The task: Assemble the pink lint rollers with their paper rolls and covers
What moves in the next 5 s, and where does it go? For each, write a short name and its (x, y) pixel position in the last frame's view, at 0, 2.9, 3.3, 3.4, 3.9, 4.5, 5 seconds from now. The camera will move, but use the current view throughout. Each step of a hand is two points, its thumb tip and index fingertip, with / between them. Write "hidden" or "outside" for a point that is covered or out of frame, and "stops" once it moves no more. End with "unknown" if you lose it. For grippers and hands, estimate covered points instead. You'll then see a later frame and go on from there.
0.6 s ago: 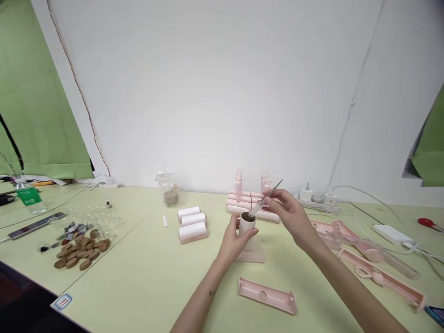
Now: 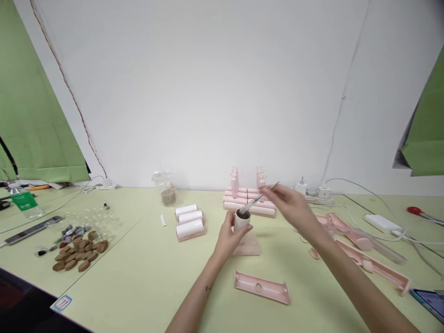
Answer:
small metal screwdriver: (262, 195) hidden hidden hidden hidden hidden (350, 286)
white paper roll: (241, 222) (191, 235) stops
white paper roll: hidden hidden hidden hidden (231, 283) (236, 268) (239, 257)
pink roller frame: hidden (260, 206) (253, 247) (250, 264) (243, 275) hidden hidden
clear roller handle: hidden (262, 188) (269, 222) (271, 236) (261, 244) (278, 284) (288, 306)
pink ring cap: hidden (264, 178) (287, 210) (289, 225) (275, 234) (303, 282) (360, 301)
right hand: (263, 195)/(259, 198) (260, 195)/(265, 193) (269, 225)/(269, 219) (269, 243)/(266, 234) (292, 242)/(282, 242) (301, 285)/(303, 287) (328, 252)/(339, 296)

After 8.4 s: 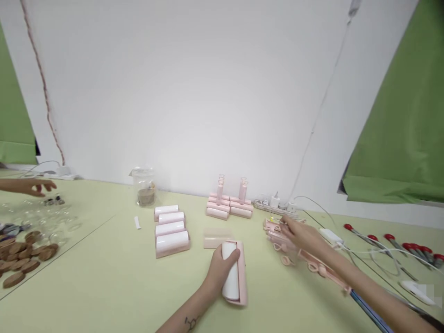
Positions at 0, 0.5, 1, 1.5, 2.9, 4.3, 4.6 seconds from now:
small metal screwdriver: (283, 220) (252, 252) (246, 252) hidden (258, 238) (227, 222) (228, 221)
white paper roll: (230, 271) (230, 256) (233, 260) (233, 256) (221, 234) (217, 234) (218, 236)
pink roller frame: (242, 273) (234, 270) (237, 279) (238, 276) (258, 285) stops
pink roller end plug: hidden (234, 242) (237, 245) (237, 242) (234, 257) hidden hidden
left hand: (239, 250)/(235, 250) (241, 250)/(236, 246) (243, 255)/(238, 252) (244, 252)/(237, 252) (229, 233)/(221, 227) (220, 237)/(219, 228) (219, 241)/(220, 231)
right hand: (280, 227)/(283, 233) (257, 256)/(249, 252) (253, 258)/(240, 240) (255, 258)/(240, 239) (258, 241)/(260, 248) (222, 224)/(222, 231) (224, 229)/(224, 234)

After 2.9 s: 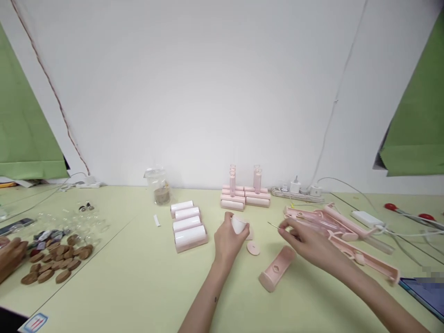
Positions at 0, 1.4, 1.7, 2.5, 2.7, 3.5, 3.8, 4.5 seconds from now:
small metal screwdriver: (277, 228) (242, 213) (243, 212) (246, 204) (245, 218) hidden hidden (346, 197)
white paper roll: (237, 226) (233, 226) (235, 228) (225, 223) (215, 219) (241, 228) (235, 256) (191, 243)
pink roller frame: (277, 268) (277, 268) (277, 268) (277, 268) (277, 268) (292, 277) (361, 201) (367, 222)
translucent pink roller cover: (248, 232) (248, 232) (248, 232) (248, 232) (248, 232) (247, 236) (243, 268) (196, 253)
left hand: (246, 224)/(237, 219) (237, 228)/(234, 219) (236, 232)/(236, 223) (236, 226)/(224, 215) (227, 215)/(212, 207) (247, 233)/(247, 218) (237, 263)/(243, 248) (188, 253)/(196, 235)
right hand: (279, 230)/(281, 237) (237, 216)/(238, 223) (240, 220)/(240, 226) (243, 215)/(239, 215) (245, 225)/(244, 223) (305, 283)/(291, 277) (355, 206)/(356, 210) (335, 191)/(333, 192)

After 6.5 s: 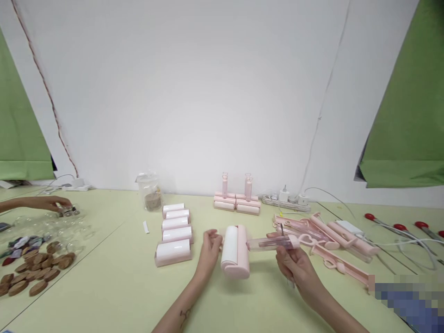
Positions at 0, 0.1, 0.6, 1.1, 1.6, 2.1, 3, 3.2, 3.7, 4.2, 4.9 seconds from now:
small metal screwdriver: (284, 242) (281, 243) (282, 245) hidden hidden hidden hidden (263, 272) (270, 243) (252, 249) (252, 251)
white paper roll: (230, 248) (226, 252) (216, 249) (226, 257) (219, 260) (227, 259) (236, 272) (238, 269) (233, 267) (229, 252) (236, 258)
pink roller frame: (242, 252) (239, 255) (227, 247) (238, 257) (231, 263) (239, 262) (250, 276) (251, 274) (245, 270) (238, 252) (247, 257)
translucent pink roller cover: (243, 251) (242, 249) (239, 239) stops
clear roller handle: (267, 243) (265, 247) (249, 238) (262, 251) (260, 266) (265, 264) (267, 278) (269, 278) (275, 248) (282, 242) (282, 242)
pink ring cap: (298, 241) (297, 246) (276, 233) (291, 248) (286, 268) (276, 254) (258, 231) stops
left hand: (223, 235)/(221, 232) (226, 237)/(243, 255) (227, 241)/(232, 243) (235, 248)/(239, 252) (230, 255)/(235, 265) (237, 254)/(240, 260) (247, 267)/(252, 273) (244, 266)/(252, 275) (245, 264)/(240, 253) (236, 259)/(233, 245) (246, 266)/(241, 251)
right hand: (277, 246)/(272, 252) (273, 251)/(264, 248) (275, 242)/(278, 257) (280, 240)/(279, 244) (284, 251)/(292, 278) (281, 250)/(274, 238) (253, 285)/(267, 276) (262, 281)/(273, 277) (270, 243)/(275, 245) (262, 258)/(251, 249) (263, 263)/(250, 243)

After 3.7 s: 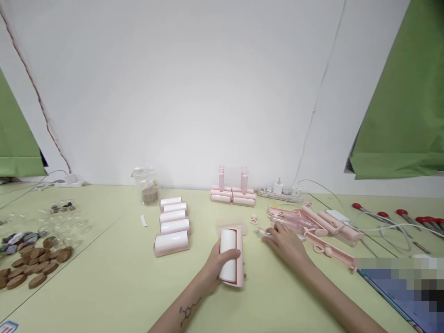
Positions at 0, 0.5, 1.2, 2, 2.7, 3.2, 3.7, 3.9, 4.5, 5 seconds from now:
small metal screwdriver: (264, 232) (246, 237) (247, 239) (263, 248) (270, 235) (244, 241) (243, 247) (243, 246) (264, 194) (244, 210)
white paper roll: (228, 254) (224, 241) (232, 246) (229, 237) (221, 233) (225, 241) (223, 243) (222, 243) (224, 219) (226, 219)
pink roller frame: (239, 256) (234, 240) (242, 245) (288, 284) (290, 251) stops
clear roller handle: (268, 235) (262, 222) stops
left hand: (240, 251)/(236, 241) (231, 247)/(229, 235) (241, 253)/(236, 239) (238, 240)/(230, 234) (224, 243)/(223, 230) (224, 250)/(225, 235) (220, 254)/(221, 241) (219, 254)/(221, 241) (225, 229)/(224, 214) (232, 225)/(229, 211)
right hand: (263, 231)/(268, 234) (256, 245)/(246, 238) (256, 249)/(244, 232) (264, 259)/(263, 248) (284, 240)/(273, 238) (257, 249)/(246, 242) (253, 253)/(244, 254) (252, 251)/(243, 258) (260, 198)/(260, 194) (234, 208)/(234, 211)

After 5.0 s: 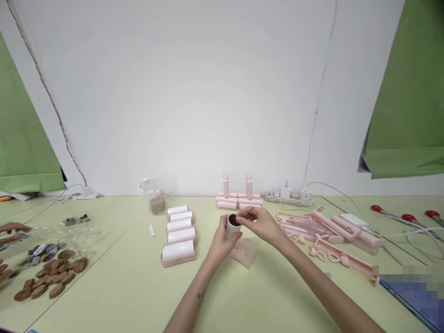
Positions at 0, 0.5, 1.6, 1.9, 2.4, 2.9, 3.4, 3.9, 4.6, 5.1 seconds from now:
small metal screwdriver: (248, 217) (247, 223) hidden hidden hidden hidden (291, 272) (279, 244) (292, 244) (304, 243)
white paper roll: (232, 227) (240, 230) (196, 269) (188, 260) (181, 249) (177, 247) stops
translucent pink roller cover: (243, 253) (243, 253) (199, 281) (191, 271) (186, 257) (177, 257) stops
pink lint roller with clear handle: (250, 203) (250, 203) (250, 203) (250, 203) (245, 195) (258, 267) (252, 247) (216, 250) (226, 268) (236, 270)
translucent pink roller cover: hidden hidden hidden (249, 209) (244, 202) (258, 278) (244, 246) stops
left hand: (238, 233)/(235, 218) (246, 239)/(244, 223) (203, 280)/(207, 255) (192, 270)/(199, 250) (197, 265)/(192, 230) (254, 278)/(242, 246) (225, 239)/(219, 229) (218, 238)/(220, 239) (231, 253)/(235, 265) (239, 256)/(242, 260)
right hand: (238, 216)/(239, 218) (241, 226)/(243, 233) (270, 202)/(264, 209) (251, 203)/(254, 198) (247, 186)/(251, 189) (267, 244)/(270, 248) (283, 236)/(277, 234) (277, 240)/(268, 233) (284, 255)/(291, 276) (286, 242)/(288, 233)

